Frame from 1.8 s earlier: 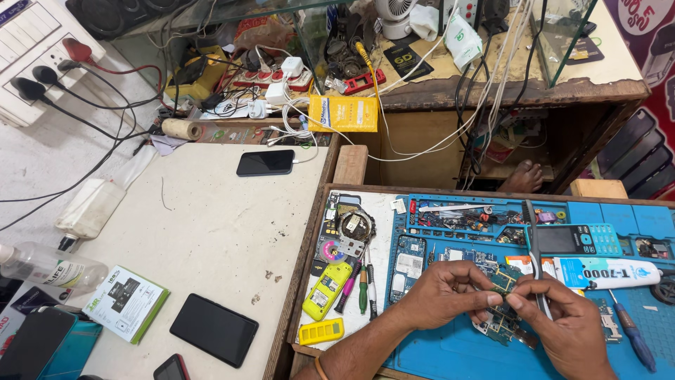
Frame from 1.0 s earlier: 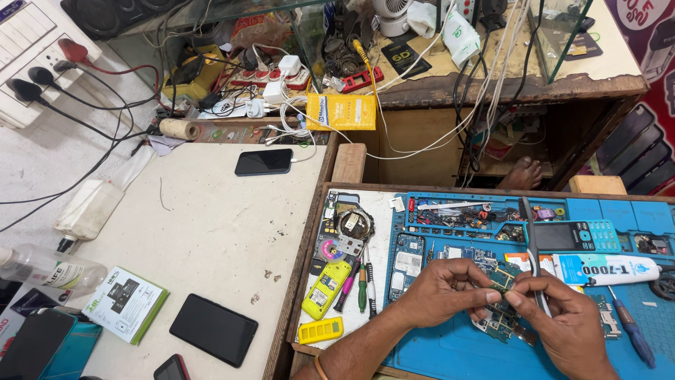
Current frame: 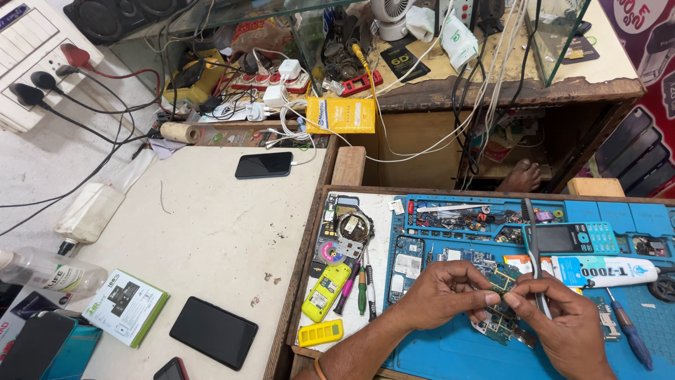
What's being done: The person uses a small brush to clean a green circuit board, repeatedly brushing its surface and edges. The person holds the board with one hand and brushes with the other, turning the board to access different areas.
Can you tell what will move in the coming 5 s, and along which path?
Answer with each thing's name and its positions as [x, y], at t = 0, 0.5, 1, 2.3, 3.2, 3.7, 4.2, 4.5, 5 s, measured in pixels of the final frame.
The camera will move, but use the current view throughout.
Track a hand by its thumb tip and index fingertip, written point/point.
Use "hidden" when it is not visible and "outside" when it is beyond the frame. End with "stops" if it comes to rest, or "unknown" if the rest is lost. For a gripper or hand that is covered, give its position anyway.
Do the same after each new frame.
small green circuit board: [501, 299] [501, 299] [500, 284] [499, 286] [497, 290] [495, 283] [502, 290] [500, 291] [495, 293]
left hand: [489, 296]/[487, 294] [489, 296]/[487, 295] [486, 288]/[491, 281] [486, 290]/[497, 268] [484, 282]/[490, 284] [478, 275]/[484, 283] [488, 291]/[492, 292] [487, 290]/[489, 293] [485, 287]/[485, 293]
right hand: [513, 302]/[512, 295] [514, 302]/[510, 296] [521, 296]/[510, 285] [515, 294]/[510, 276] [510, 303]/[508, 290] [503, 304]/[505, 288] [512, 303]/[512, 293] [510, 305]/[510, 286] [495, 315]/[501, 280]

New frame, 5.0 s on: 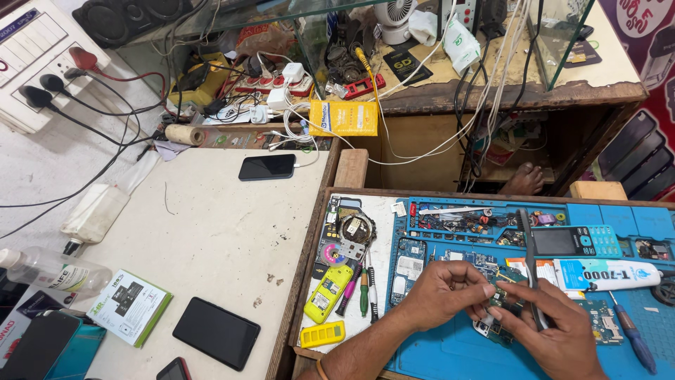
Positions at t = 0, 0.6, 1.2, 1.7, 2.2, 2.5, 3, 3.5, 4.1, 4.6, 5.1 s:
small green circuit board: [498, 294] [500, 302] [505, 310] [499, 304] [500, 301] [502, 299] [488, 271] [459, 244] [457, 243] [465, 252] [461, 247]
gray and white toothbrush: [533, 284] [530, 288] [549, 288] [545, 289] [547, 288] [547, 289] [542, 285] [516, 288] [498, 296] stops
left hand: [488, 289]/[488, 295] [490, 297]/[486, 304] [494, 301]/[495, 306] [489, 290]/[494, 295] [490, 290]/[497, 294] [491, 292]/[497, 289] [474, 264]/[485, 249] [444, 243]/[461, 231] [447, 250]/[459, 233] [455, 256]/[467, 242] [451, 249]/[463, 236]
right hand: [497, 316]/[504, 281] [492, 324]/[502, 283] [500, 319]/[515, 290] [498, 323]/[513, 287] [501, 315]/[514, 288] [501, 313]/[514, 285] [517, 303]/[514, 278] [516, 305]/[520, 268] [501, 312]/[497, 277] stops

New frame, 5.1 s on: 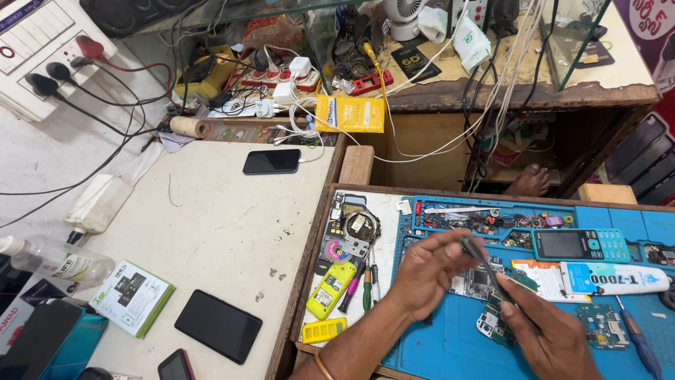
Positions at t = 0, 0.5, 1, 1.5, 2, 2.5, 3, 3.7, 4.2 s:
small green circuit board: [464, 246] [463, 249] [462, 251] [462, 249] [464, 253] [462, 250] [452, 241] [471, 258] [450, 248]

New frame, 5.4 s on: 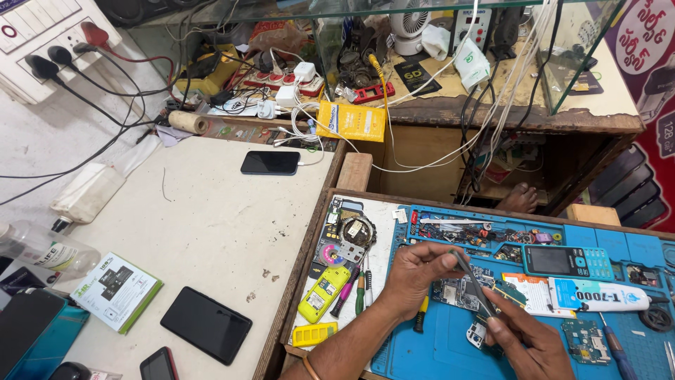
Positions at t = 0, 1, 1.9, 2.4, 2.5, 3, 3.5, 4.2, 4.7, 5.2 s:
small green circuit board: [458, 260] [453, 257] [461, 264] [440, 256] [440, 258] [449, 261] [450, 263] [455, 268] [449, 258] [456, 264]
gray and white toothbrush: [487, 308] [485, 307] [494, 307] [500, 302] [499, 305] [499, 313] [497, 314] [486, 313] stops
left hand: [450, 259]/[459, 255] [448, 255]/[458, 257] [454, 261]/[466, 260] [424, 241]/[451, 267] [424, 241]/[450, 270] [432, 255]/[456, 256] [447, 274]/[449, 249] [451, 277]/[450, 254] [449, 272]/[449, 251] [455, 274]/[458, 261]
right hand: [493, 325]/[490, 293] [490, 324]/[490, 292] [496, 321]/[498, 289] [501, 321]/[506, 289] [501, 321]/[506, 289] [500, 327]/[504, 297] [498, 327]/[502, 297] [488, 327]/[487, 299] stops

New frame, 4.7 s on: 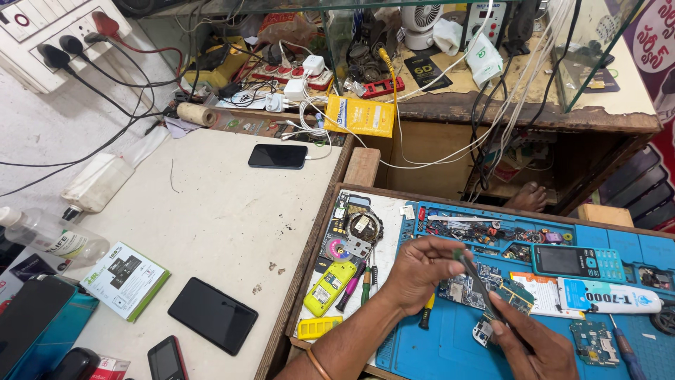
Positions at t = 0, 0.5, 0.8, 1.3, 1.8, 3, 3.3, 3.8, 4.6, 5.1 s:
small green circuit board: [459, 256] [466, 263] [457, 257] [462, 259] [475, 267] [475, 282] [497, 320] [507, 307] [508, 309] [476, 265]
gray and white toothbrush: [493, 309] [495, 311] [492, 308] [490, 309] [500, 307] [548, 304] [536, 312] [549, 299] [544, 298] [523, 293]
left hand: [459, 270]/[458, 249] [464, 273]/[467, 260] [454, 250]/[465, 256] [456, 254]/[469, 257] [471, 270]/[481, 268] [465, 266]/[485, 286] [492, 303]/[508, 313] [488, 302]/[497, 300] [491, 312]/[502, 294] [471, 278]/[469, 253]
right hand: [495, 325]/[496, 296] [496, 325]/[497, 296] [495, 324]/[496, 293] [492, 325]/[495, 295] [502, 323]/[506, 292] [509, 326]/[522, 301] [494, 336]/[512, 304] [504, 324]/[523, 297] [503, 326]/[517, 297] [528, 318]/[545, 281]

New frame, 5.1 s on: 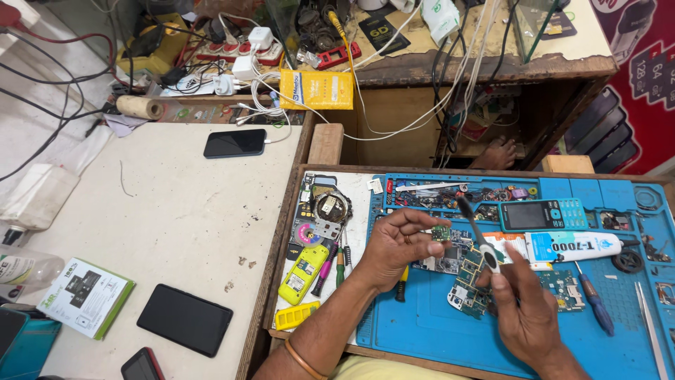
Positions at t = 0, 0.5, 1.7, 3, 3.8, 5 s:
small green circuit board: [441, 233] [428, 222] [432, 222] [420, 218] [462, 248] [464, 247]
gray and white toothbrush: [488, 254] [470, 264] [483, 248] [374, 312] [487, 231] [488, 228]
left hand: [437, 247]/[433, 222] [427, 239]/[422, 215] [425, 229]/[426, 211] [418, 220]/[418, 204] [448, 248]/[449, 236] [452, 259]/[453, 236]
right hand: [495, 278]/[507, 240] [477, 285]/[475, 254] [483, 277]/[479, 247] [418, 341]/[407, 307] [462, 269]/[469, 237] [469, 263]/[472, 233]

